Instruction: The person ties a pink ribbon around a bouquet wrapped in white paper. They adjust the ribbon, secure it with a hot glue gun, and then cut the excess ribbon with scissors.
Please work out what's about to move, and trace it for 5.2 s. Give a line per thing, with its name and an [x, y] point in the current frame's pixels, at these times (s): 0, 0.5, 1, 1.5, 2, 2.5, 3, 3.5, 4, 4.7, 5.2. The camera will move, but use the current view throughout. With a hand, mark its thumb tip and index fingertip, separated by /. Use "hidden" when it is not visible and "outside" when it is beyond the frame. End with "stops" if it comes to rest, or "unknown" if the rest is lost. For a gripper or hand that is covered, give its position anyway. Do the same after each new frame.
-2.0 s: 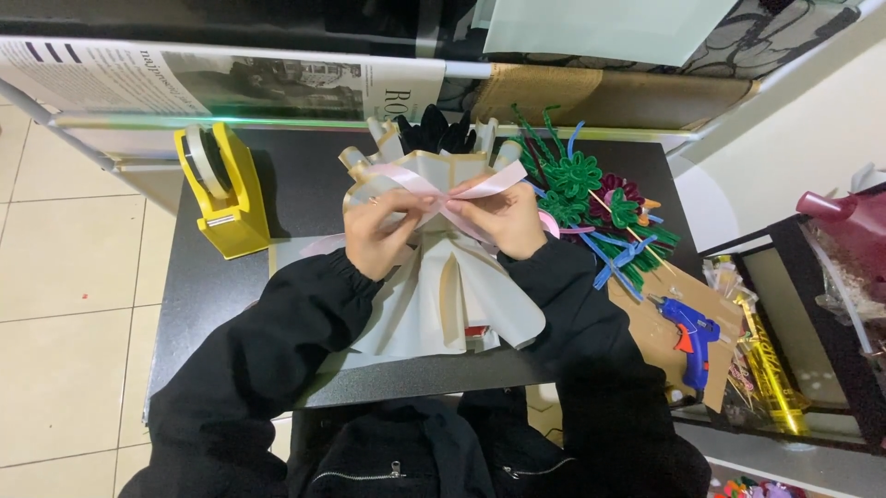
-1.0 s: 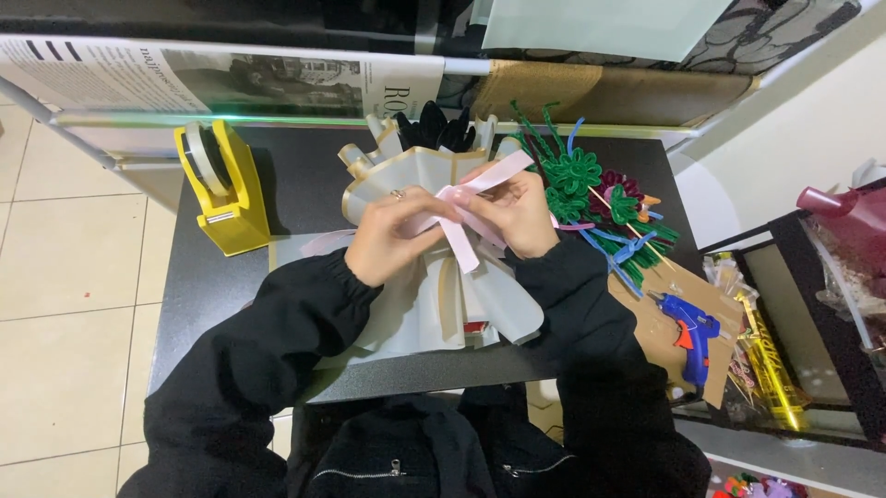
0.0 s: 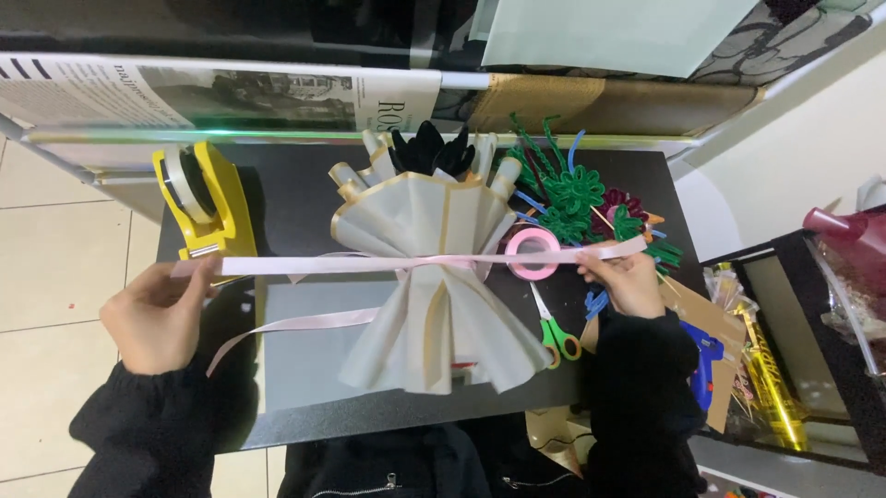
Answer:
long pink ribbon: [440, 260] [439, 249] [435, 240] [431, 239] [438, 242] [436, 238] [436, 243] [433, 244] [436, 246] [438, 252] [428, 251]
left hand: [213, 260]/[206, 261] [360, 273]/[363, 257] [394, 254]/[393, 260] [375, 237]/[374, 249] [371, 236]/[373, 247] [392, 237]/[399, 241] [406, 235]/[400, 240] [392, 231]/[392, 233] [399, 247]/[398, 252] [391, 250]/[394, 257] [395, 251]/[400, 260]
right hand: [582, 258]/[581, 252] [510, 266]/[504, 240] [480, 257]/[473, 255] [489, 262]/[486, 277] [490, 268]/[480, 278] [476, 276]/[473, 283] [469, 277]/[465, 280] [469, 281]/[467, 282] [490, 272]/[483, 268] [488, 281]/[484, 268] [488, 282]/[450, 268]

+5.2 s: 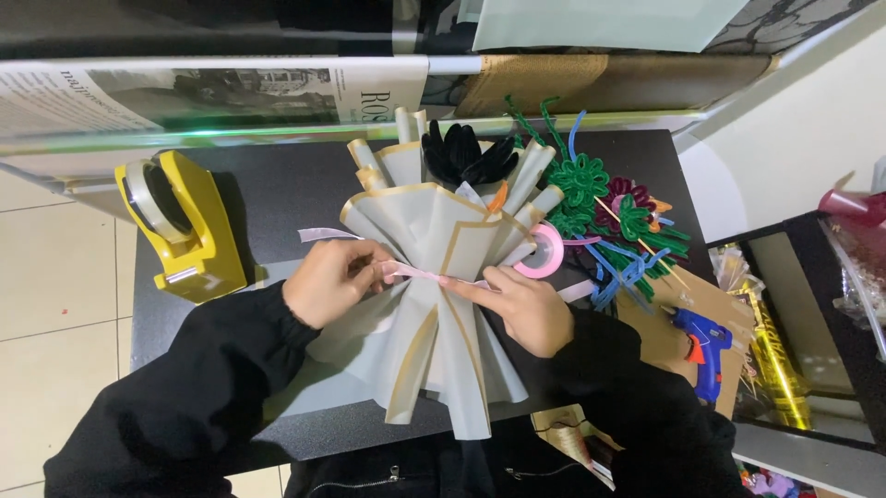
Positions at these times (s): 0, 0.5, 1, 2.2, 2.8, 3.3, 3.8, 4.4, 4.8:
bouquet wrapped in white paper: [439, 268] [441, 267] [443, 271] [431, 263] [400, 291] [261, 361] [159, 397] [391, 310] [400, 323]
long pink ribbon: [422, 274] [424, 273] [427, 275] [427, 288] [458, 302] [649, 294] [550, 275] stops
short pink ribbon: [325, 323] [325, 323] [325, 323] [325, 323] [325, 323] [325, 323] [378, 345] [572, 316] [495, 404]
left hand: [388, 267]/[393, 276] [434, 280]/[407, 282] [439, 285]/[416, 276] [423, 292]/[408, 273] [395, 333]/[393, 263] [244, 422]/[242, 351] [149, 464]/[150, 394] [396, 334]/[373, 292] [364, 350]/[350, 340]
right hand: [489, 291]/[447, 279] [489, 296]/[443, 282] [480, 296]/[439, 285] [468, 294]/[469, 297] [618, 261]/[601, 259] [722, 154]/[731, 130] [393, 352]/[369, 316] [586, 284]/[573, 274] [516, 372]/[484, 336]

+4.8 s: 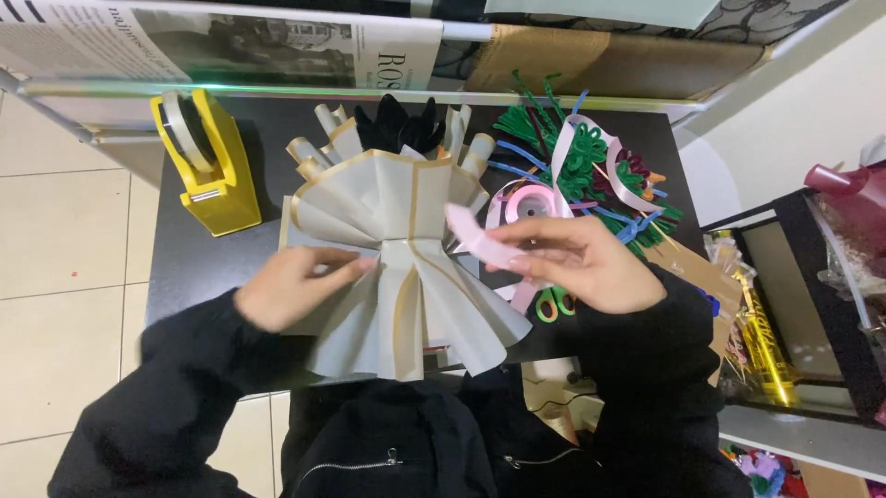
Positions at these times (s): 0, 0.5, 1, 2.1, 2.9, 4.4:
short pink ribbon: [491, 249] [450, 263] [423, 279] [404, 248] [405, 251] [406, 239]
left hand: [374, 260]/[359, 264] [416, 292]/[418, 226] [384, 273]/[401, 275] [357, 251]/[362, 257] [350, 254]/[355, 259] [371, 242]/[369, 247]
right hand: [511, 272]/[484, 238] [461, 275]/[444, 244] [456, 272]/[442, 254] [453, 246]/[451, 261] [462, 251]/[460, 256] [444, 255]/[451, 248]

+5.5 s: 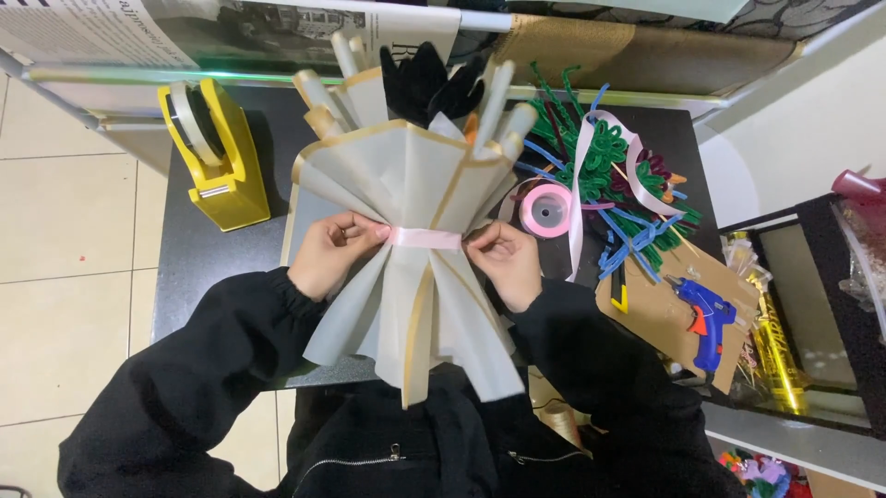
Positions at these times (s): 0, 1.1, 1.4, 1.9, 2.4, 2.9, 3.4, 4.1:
bouquet wrapped in white paper: [422, 219] [435, 216] [437, 213] [443, 215] [438, 200] [444, 197] [417, 200] [392, 202]
short pink ribbon: [425, 239] [430, 257] [432, 255] [426, 255] [424, 234] [429, 229] [414, 253] [415, 254]
left hand: [389, 230]/[385, 230] [399, 218]/[397, 185] [399, 213]/[395, 181] [407, 206]/[391, 173] [387, 202]/[398, 195] [429, 245]/[403, 210] [441, 257]/[420, 200] [415, 247]/[410, 213]
right hand: [466, 247]/[473, 246] [480, 238]/[498, 240] [481, 235]/[501, 236] [484, 227]/[500, 215] [490, 227]/[505, 229] [476, 234]/[495, 242] [447, 245]/[466, 260] [437, 256]/[468, 274]

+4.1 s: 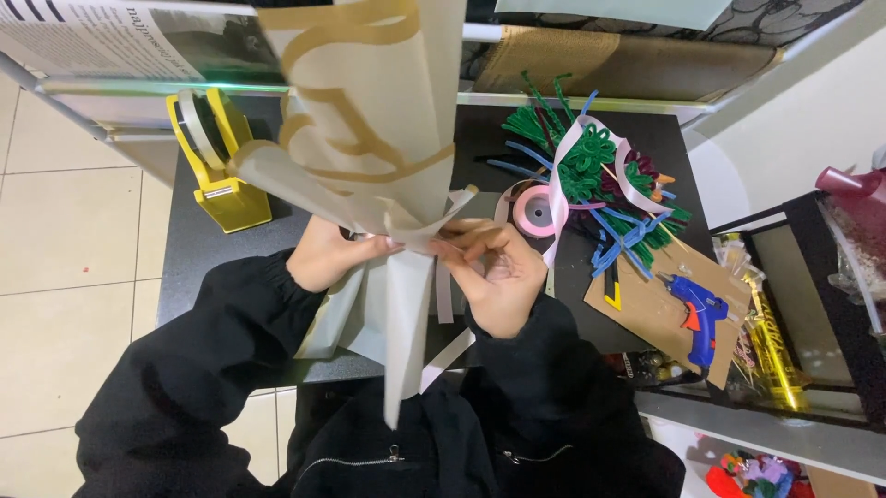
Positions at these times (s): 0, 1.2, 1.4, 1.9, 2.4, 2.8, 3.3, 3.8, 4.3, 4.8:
bouquet wrapped in white paper: [385, 194] [344, 223] [347, 223] [353, 224] [355, 223] [366, 222] stops
short pink ribbon: [408, 245] [376, 276] [379, 276] [383, 278] [391, 279] [396, 279] [399, 272] [393, 276] [401, 279] [400, 279]
left hand: [408, 240]/[404, 207] [338, 282]/[355, 258] [339, 282]/[355, 258] [333, 277]/[349, 259] [338, 279]/[355, 257] [349, 277]/[367, 258] [358, 265]/[381, 250] [353, 263]/[376, 243] [364, 271]/[373, 260] [368, 274]/[381, 259]
right hand: [428, 245]/[458, 261] [415, 258]/[423, 246] [416, 257]/[424, 245] [425, 260]/[432, 247] [444, 267]/[446, 259] [450, 258]/[457, 259] [453, 245]/[462, 249] [439, 270]/[446, 263] [451, 252]/[453, 256] [441, 249]/[445, 256]

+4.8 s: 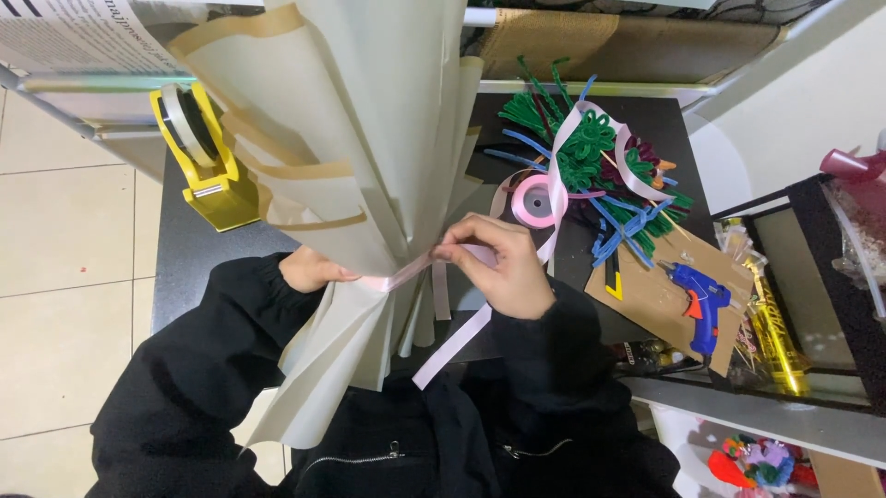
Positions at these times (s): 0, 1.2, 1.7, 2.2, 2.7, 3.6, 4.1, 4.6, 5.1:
bouquet wrapped in white paper: [367, 221] [340, 212] [341, 216] [349, 231] [349, 214] [338, 217] [326, 226] [330, 221] [371, 207]
short pink ribbon: [397, 277] [371, 287] [374, 287] [388, 297] [389, 277] [379, 283] [370, 297] [369, 291] [407, 264]
blue hot glue gun: [703, 293] [703, 293] [724, 294] [559, 267] [569, 235] [721, 276] [714, 298] [702, 296] [702, 296]
left hand: [365, 272]/[378, 256] [338, 268]/[345, 246] [348, 272]/[360, 246] [355, 270]/[359, 253] [365, 261]/[362, 259] [346, 263]/[353, 245] [348, 268]/[356, 244] [337, 274]/[348, 262] [382, 252]/[389, 222]
right hand: [438, 246]/[443, 253] [622, 310]/[631, 290] [699, 313]/[717, 325] [518, 291]/[552, 281] [559, 275]/[552, 252] [745, 300]/[692, 312] [731, 314]/[715, 324] [708, 294]/[709, 293] [418, 286]/[427, 260]

